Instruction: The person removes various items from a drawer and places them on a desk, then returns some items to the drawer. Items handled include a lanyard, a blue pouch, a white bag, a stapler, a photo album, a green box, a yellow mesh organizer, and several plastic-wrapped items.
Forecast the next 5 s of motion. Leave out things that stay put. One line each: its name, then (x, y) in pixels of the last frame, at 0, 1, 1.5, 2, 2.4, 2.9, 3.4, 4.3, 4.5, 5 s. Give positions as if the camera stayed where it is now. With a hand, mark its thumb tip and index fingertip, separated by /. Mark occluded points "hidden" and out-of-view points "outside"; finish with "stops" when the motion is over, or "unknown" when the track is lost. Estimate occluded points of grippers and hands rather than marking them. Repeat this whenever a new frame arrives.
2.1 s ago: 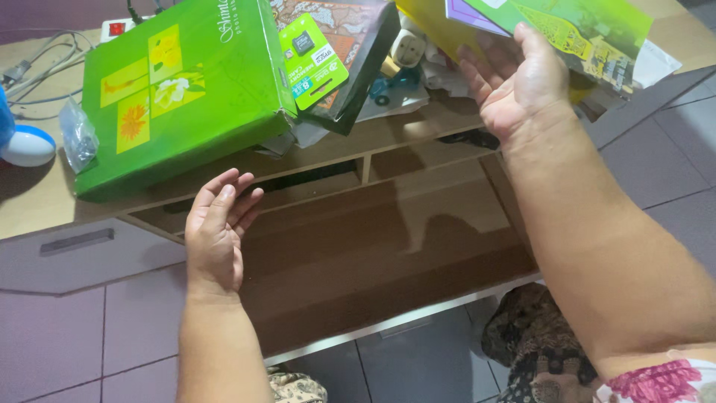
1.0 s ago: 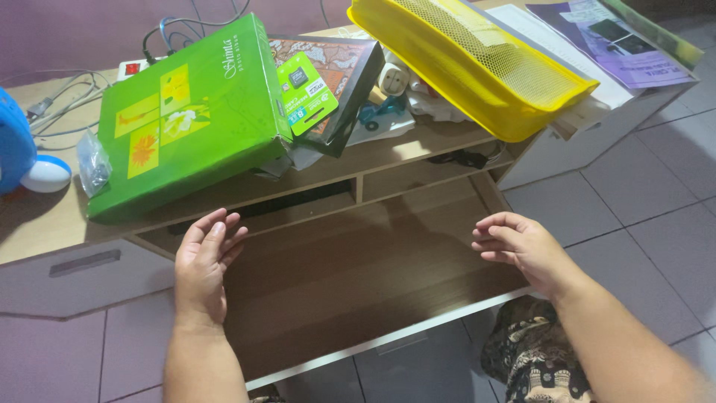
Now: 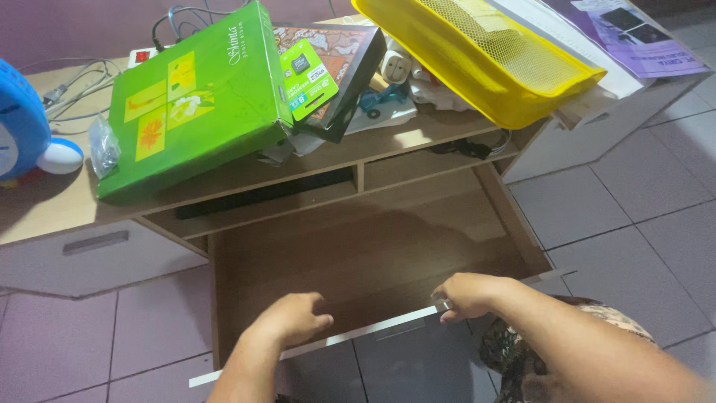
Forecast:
purple booklet: (626, 34) (626, 34) (626, 34) (626, 34) (626, 34) (626, 34) (600, 27) (666, 101) (678, 96) (601, 110)
left hand: (325, 319)/(315, 301) (264, 278)/(248, 264) (269, 271)/(253, 274) (278, 262)/(260, 272) (297, 253)/(270, 274) (274, 278)/(265, 283) (286, 263)/(276, 255) (299, 265)/(275, 282) (301, 264)/(276, 278) (320, 241)/(342, 223)
right hand: (446, 323)/(438, 301) (407, 277)/(402, 270) (388, 269)/(386, 266) (586, 138)/(577, 148) (614, 108)/(600, 122) (633, 74)/(665, 73) (627, 98)/(632, 97) (670, 154)/(660, 152) (699, 168)/(692, 154) (682, 230)/(665, 209)

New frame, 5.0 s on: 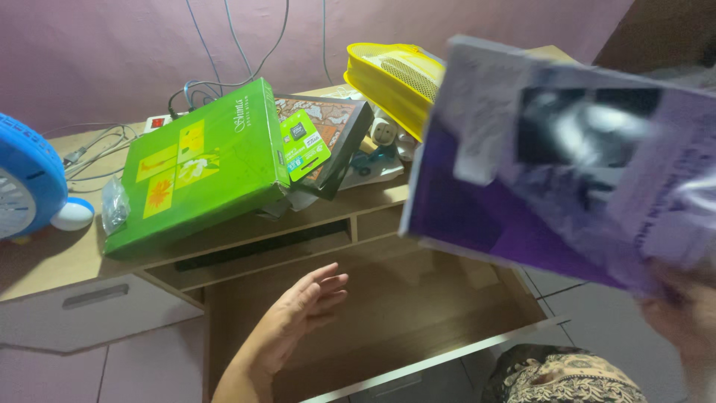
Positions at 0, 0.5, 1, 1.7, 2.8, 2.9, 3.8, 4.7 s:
purple booklet: (565, 168) (359, 341) (403, 288) (432, 267) (430, 261) stops
green photo album box: (199, 168) (199, 168) (199, 168) (199, 168) (199, 168) (199, 168) (219, 162) (225, 151)
left hand: (314, 289)/(336, 270) (290, 356)/(292, 341) (348, 325)/(349, 329) (363, 328)/(350, 308) (306, 298)/(290, 307) (306, 298)/(290, 310) (251, 272)/(244, 260) (228, 275)/(227, 262)
right hand: (658, 275)/(640, 254) (457, 337)/(443, 315) (481, 282)/(475, 272) (463, 299)/(469, 289) (454, 276)/(471, 267) (442, 276)/(458, 263) (249, 190)/(252, 188) (269, 161)/(265, 165)

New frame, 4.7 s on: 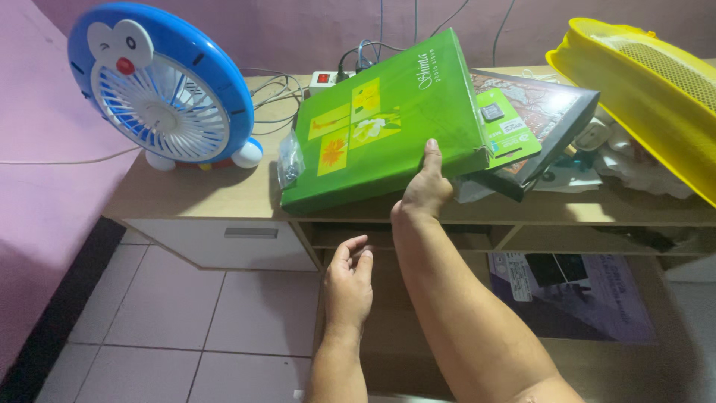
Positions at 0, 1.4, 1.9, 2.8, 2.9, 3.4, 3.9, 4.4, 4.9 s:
green photo album box: (383, 123) (564, 278) (533, 401) (414, 307) (411, 308) (399, 306) (393, 302) (397, 310) (416, 317)
left hand: (368, 252)/(366, 239) (346, 344)/(357, 291) (405, 402)/(416, 368) (335, 322)/(348, 327) (328, 323)/(344, 324) (324, 336)/(331, 330) (324, 346)/(329, 348) (334, 338)/(335, 346) (363, 278)/(354, 276)
right hand: (436, 141)/(423, 145) outside outside (484, 325)/(487, 300) (477, 328)/(483, 304) (455, 322)/(460, 310) (454, 308)/(453, 302) (467, 343)/(470, 306) (530, 385)/(509, 349)

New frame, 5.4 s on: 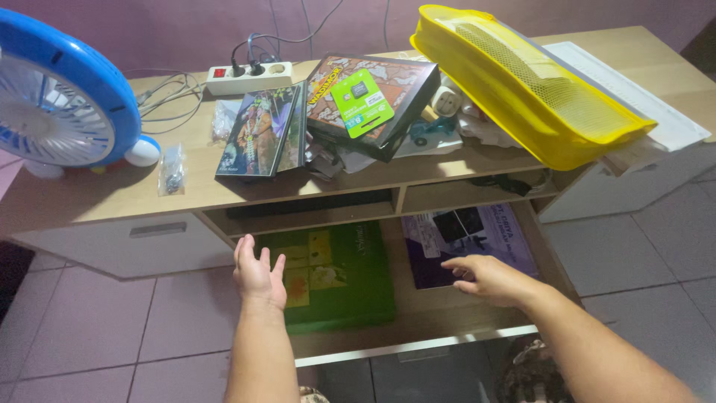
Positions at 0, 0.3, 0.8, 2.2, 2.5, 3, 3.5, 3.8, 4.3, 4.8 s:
DVD case with couple in purple: (294, 131) (294, 131) (294, 131) (328, 146) (354, 150) (327, 282) (286, 251) (284, 251) (242, 227) (242, 227)
DVD case with wedding photo: (257, 133) (257, 133) (257, 133) (260, 154) (259, 163) (176, 138) (161, 152) (155, 159) (198, 155) (339, 261)
left hand: (248, 240)/(244, 238) (249, 229)/(249, 226) (232, 223)/(234, 213) (253, 210)/(260, 205) (251, 206)/(252, 199) (204, 213)/(190, 195) (198, 216)/(188, 200) (209, 221)/(210, 213) (241, 227)/(243, 228) (186, 226)/(198, 227)
right hand: (457, 287)/(446, 264) (431, 196)/(441, 177) (434, 135)/(422, 142) (351, 194)/(354, 187) (380, 210)/(382, 204) (373, 287)/(371, 278) (308, 269)/(311, 272) (312, 262)/(321, 255) (272, 226)/(263, 216) (378, 260)/(374, 248)

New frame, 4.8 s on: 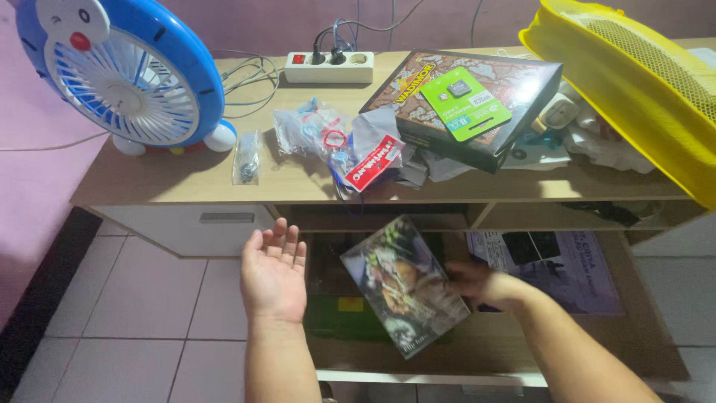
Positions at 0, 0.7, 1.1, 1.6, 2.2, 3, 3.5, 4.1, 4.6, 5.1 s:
DVD case with wedding photo: (405, 285) (394, 265) stops
brown patterned Wadimor box: (464, 106) (464, 106) (464, 106) (464, 106) (483, 71) (487, 49) (537, 140) (396, 285) (370, 253) (367, 259)
left hand: (253, 234)/(265, 236) (272, 217)/(294, 220) (279, 222)/(299, 225) (295, 218)/(316, 220) (304, 217)/(330, 204) (312, 220)/(337, 206) (280, 221)/(301, 208) (249, 227)/(270, 213) (259, 223)/(280, 210) (274, 226)/(295, 214)
right hand: (445, 287)/(437, 270) (413, 272)/(427, 266) (397, 288)/(394, 263) (526, 153)/(537, 143) (519, 86)/(518, 91) (510, 113)/(539, 80) (639, 190)/(629, 164) (452, 275)/(441, 283) (417, 241)/(413, 245) (397, 264)/(405, 235)

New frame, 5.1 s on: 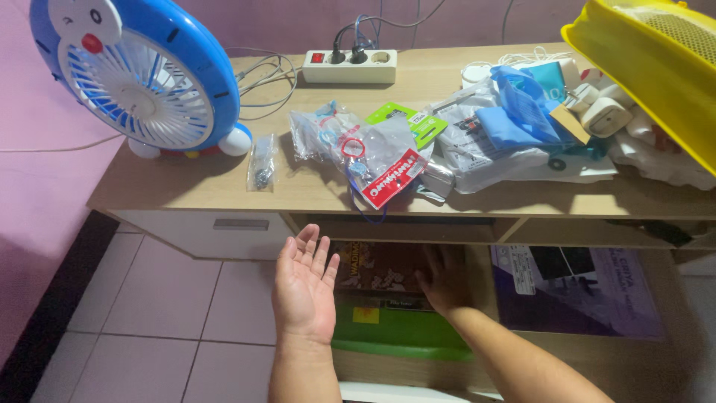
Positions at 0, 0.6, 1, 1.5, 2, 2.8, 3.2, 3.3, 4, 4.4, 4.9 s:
brown patterned Wadimor box: (386, 269) (404, 281) (404, 281) (404, 281) (404, 281) (404, 281) (404, 281) (404, 281) (404, 281) (404, 281) hidden
yellow mesh zip organizer: (660, 67) (660, 67) (660, 67) (660, 67) (660, 67) outside outside outside outside outside (621, 241)
left hand: (287, 242)/(311, 227) (408, 279)/(400, 257) (444, 289)/(428, 262) (443, 289)/(426, 263) (444, 292)/(427, 267) (434, 294)/(416, 271) (438, 294)/(419, 270) (439, 294)/(420, 270) (440, 291)/(421, 268) (469, 284)/(456, 263) (412, 251)/(438, 221)
right hand: (418, 275)/(428, 244) (489, 360)/(469, 318) (688, 280)/(636, 305) outside outside outside outside outside outside outside outside

